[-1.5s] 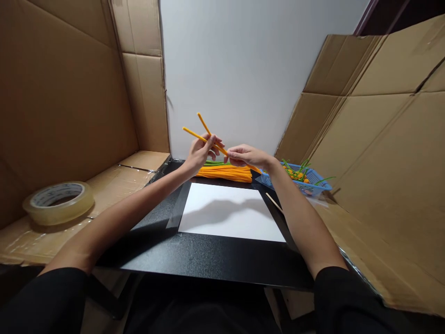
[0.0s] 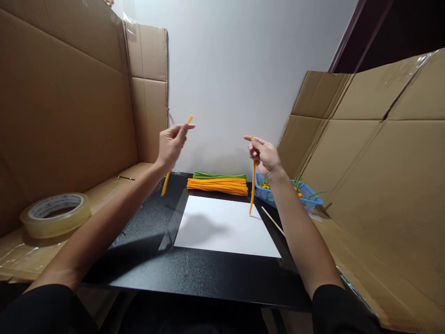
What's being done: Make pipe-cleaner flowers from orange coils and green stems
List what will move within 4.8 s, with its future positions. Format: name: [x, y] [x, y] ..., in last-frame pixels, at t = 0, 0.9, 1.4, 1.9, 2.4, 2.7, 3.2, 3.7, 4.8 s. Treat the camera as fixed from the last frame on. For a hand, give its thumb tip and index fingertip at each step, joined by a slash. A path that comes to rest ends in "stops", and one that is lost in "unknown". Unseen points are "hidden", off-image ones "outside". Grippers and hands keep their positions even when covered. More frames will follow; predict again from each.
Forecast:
orange pipe cleaner: [173, 156] [199, 162] [198, 159] [186, 176] [167, 158] [168, 164] [171, 173] [170, 184] hidden
orange pipe cleaner: [253, 178] [229, 180] [227, 176] [229, 179] [234, 190] [237, 193] [254, 201] [265, 182] hidden
left hand: [190, 122]/[193, 129] [222, 142]/[223, 152] [220, 142]/[219, 141] [222, 145]/[218, 146] [212, 158]/[214, 156] [215, 153]/[212, 155] [218, 173]/[220, 175] [221, 175]/[220, 177] [221, 181]/[220, 183]
right hand: [249, 136]/[247, 139] [222, 139]/[223, 142] [222, 140]/[223, 143] [220, 141]/[219, 147] [212, 152]/[216, 157] [212, 156]/[213, 158] [216, 175]/[224, 179] [225, 177]/[224, 180] [225, 184]/[223, 185]

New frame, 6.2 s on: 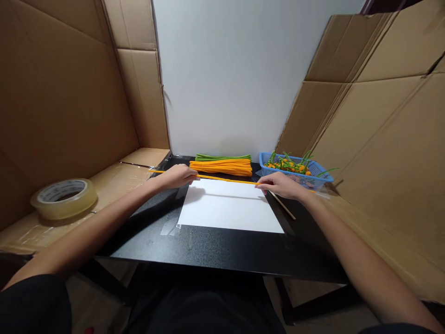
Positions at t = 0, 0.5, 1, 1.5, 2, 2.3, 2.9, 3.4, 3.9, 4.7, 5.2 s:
orange pipe cleaner: [179, 174] [190, 182] [190, 183] [177, 193] [174, 198] [173, 198] [176, 196] [176, 194] [175, 197] [185, 189] [185, 187]
orange pipe cleaner: [254, 184] [258, 190] [260, 191] [258, 193] [259, 192] [259, 193] [262, 195] [259, 197] [259, 195] [260, 196] [262, 192]
left hand: [199, 177]/[191, 183] [192, 185]/[190, 177] [218, 189]/[221, 190] [214, 190]/[219, 185] [218, 192]/[217, 194] [216, 192]/[217, 195] [218, 195]/[219, 197] [218, 197]/[218, 198] [217, 196]/[220, 198] [220, 192]/[220, 194] [217, 189]/[219, 191]
right hand: [254, 185]/[259, 191] [257, 191]/[257, 190] [230, 193]/[223, 189] [221, 200]/[219, 198] [221, 197]/[220, 198] [220, 197]/[220, 197] [224, 195]/[223, 198] [223, 199]/[221, 199] [222, 196]/[223, 196] [227, 195]/[227, 197] [227, 188]/[227, 184]

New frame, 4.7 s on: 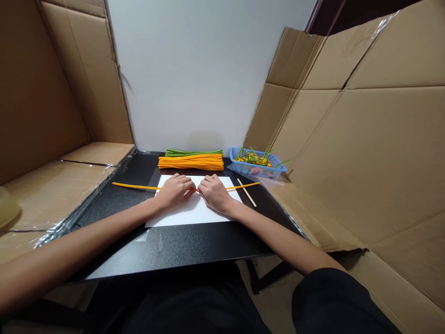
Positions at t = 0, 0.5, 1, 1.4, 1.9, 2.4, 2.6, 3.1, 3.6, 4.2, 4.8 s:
orange pipe cleaner: [153, 188] [153, 186] [136, 160] [133, 154] [104, 173] [82, 181] [84, 184] [80, 183] [78, 185] [72, 184] [70, 188]
orange pipe cleaner: [231, 188] [232, 185] [207, 179] [205, 169] [172, 178] [173, 183] [175, 185] [174, 188] [170, 191] [160, 191] [155, 186]
thin wooden stick: [246, 192] [246, 192] [246, 192] [242, 192] [234, 191] [220, 190] [220, 191] [220, 187] [218, 191] hidden hidden
left hand: [193, 188]/[193, 191] [189, 186]/[191, 188] [162, 171]/[167, 173] [168, 167]/[167, 163] [205, 183]/[213, 167] [193, 173]/[194, 172] [194, 177]/[199, 171] [202, 180]/[202, 176] [203, 178]/[200, 181] [206, 184]/[201, 188] [196, 192]/[197, 194]
right hand: [200, 190]/[200, 192] [200, 184]/[200, 180] [234, 183]/[237, 181] [232, 173]/[233, 174] [209, 178]/[207, 180] [211, 167]/[209, 169] [212, 167]/[209, 169] [211, 167]/[206, 166] [209, 170]/[207, 169] [208, 173]/[208, 183] [199, 200]/[203, 199]

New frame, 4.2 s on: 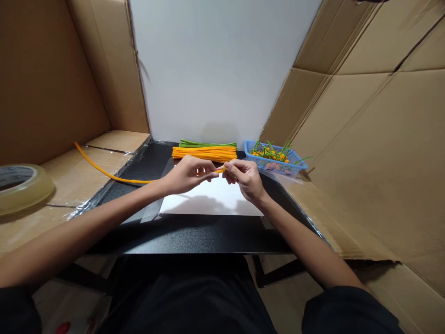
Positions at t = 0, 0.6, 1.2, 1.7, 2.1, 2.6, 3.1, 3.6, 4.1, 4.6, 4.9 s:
orange pipe cleaner: [95, 166] [93, 170] [147, 128] [176, 142] [183, 134] [203, 134] [230, 133] [320, 206] [303, 214] [313, 225] [312, 223]
orange pipe cleaner: [174, 179] [169, 174] [203, 133] [220, 148] [222, 144] [233, 145] [237, 149] [255, 195] [250, 170] stops
thin wooden stick: hidden hidden hidden [227, 186] [227, 184] [226, 182] [227, 173] [228, 166] [227, 148] [232, 165] [233, 164]
left hand: [220, 175]/[214, 179] [209, 183]/[210, 185] [213, 175]/[221, 173] [214, 182]/[216, 179] [212, 181]/[218, 181] [214, 178]/[217, 175] [216, 178]/[211, 178] [205, 169]/[205, 172] [212, 166]/[210, 172] [211, 171]/[207, 172] [209, 172]/[206, 174]
right hand: [223, 164]/[222, 175] [212, 191]/[216, 190] [206, 184]/[212, 190] [213, 176]/[213, 174] [212, 173]/[210, 173] [216, 167]/[215, 170] [212, 173]/[214, 174] [208, 179]/[209, 178] [223, 163]/[228, 160] [218, 167]/[218, 166] [216, 168]/[214, 167]

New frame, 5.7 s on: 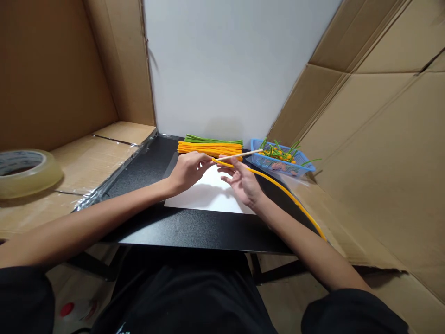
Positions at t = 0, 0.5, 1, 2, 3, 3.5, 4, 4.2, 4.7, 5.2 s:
orange pipe cleaner: [318, 227] [323, 232] [319, 228] [321, 229] [326, 235] [321, 235] [315, 228] [318, 231] [322, 232] [322, 235]
left hand: [214, 162]/[211, 164] [217, 165]/[215, 166] [215, 164]/[213, 165] [222, 167]/[217, 175] [224, 169]/[220, 180] [222, 169]/[215, 181] [221, 167]/[215, 180] [223, 167]/[215, 180] [225, 170]/[218, 180] [217, 171]/[212, 177]
right hand: [230, 158]/[225, 159] [228, 158]/[224, 160] [229, 157]/[226, 160] [219, 169]/[222, 168] [221, 169]/[222, 170] [221, 169]/[220, 170] [218, 172]/[221, 170] [219, 172]/[221, 171] [221, 170]/[219, 168] [220, 169]/[221, 167]

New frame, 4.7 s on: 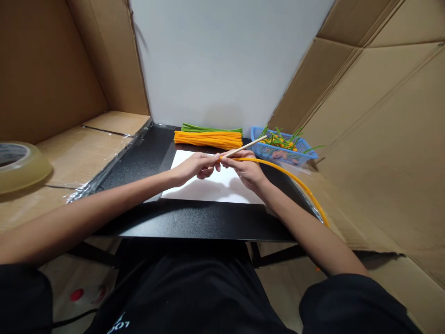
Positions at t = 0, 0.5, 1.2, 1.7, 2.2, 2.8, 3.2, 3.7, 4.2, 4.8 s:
orange pipe cleaner: [326, 221] [325, 224] [325, 221] [326, 225] [325, 224] [319, 219] [320, 217] [323, 221] [315, 215] [320, 215]
orange pipe cleaner: [265, 162] [264, 164] [265, 163] [263, 172] [263, 165] [261, 160] [262, 159] [263, 163] [259, 159] [263, 158]
thin wooden stick: [241, 148] [242, 150] [244, 148] [242, 160] [239, 144] [229, 140] [235, 149] [242, 149] [232, 137] [236, 144]
left hand: [224, 159]/[216, 170] [216, 161]/[210, 168] [219, 161]/[217, 169] [219, 176]/[210, 184] [222, 167]/[215, 159] [222, 160]/[216, 157] [219, 163]/[217, 163] [219, 167]/[215, 162] [223, 160]/[214, 151] [222, 162]/[218, 148]
right hand: [220, 159]/[218, 158] [218, 159]/[219, 156] [222, 164]/[224, 159] [221, 177]/[220, 172] [218, 162]/[218, 159] [221, 156]/[219, 158] [223, 160]/[221, 154] [218, 160]/[219, 156] [224, 156]/[224, 155] [223, 160]/[222, 156]

